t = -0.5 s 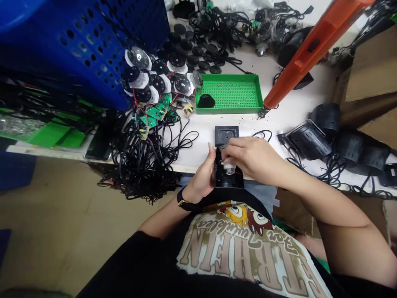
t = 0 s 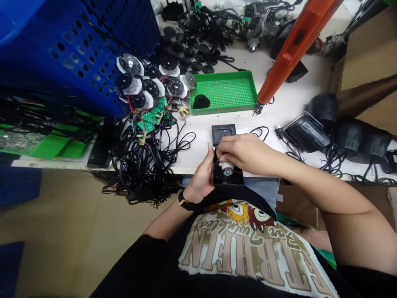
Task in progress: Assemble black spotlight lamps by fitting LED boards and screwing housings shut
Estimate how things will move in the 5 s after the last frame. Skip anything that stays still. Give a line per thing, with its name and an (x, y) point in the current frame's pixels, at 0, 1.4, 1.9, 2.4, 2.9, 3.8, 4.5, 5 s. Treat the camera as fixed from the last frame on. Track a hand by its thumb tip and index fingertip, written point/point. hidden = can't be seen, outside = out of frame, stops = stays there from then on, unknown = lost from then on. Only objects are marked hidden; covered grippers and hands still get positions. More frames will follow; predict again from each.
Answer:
left hand: (214, 145)/(226, 147) (227, 153)/(228, 152) (228, 157)/(225, 149) (229, 167)/(221, 144) (214, 151)/(220, 144) (211, 148)/(222, 143) unknown
right hand: (223, 155)/(221, 160) (235, 159)/(234, 159) (239, 160)/(238, 160) (257, 160)/(261, 148) (236, 172)/(229, 170) (234, 167)/(227, 169) (229, 161)/(226, 166) (230, 161)/(223, 165)

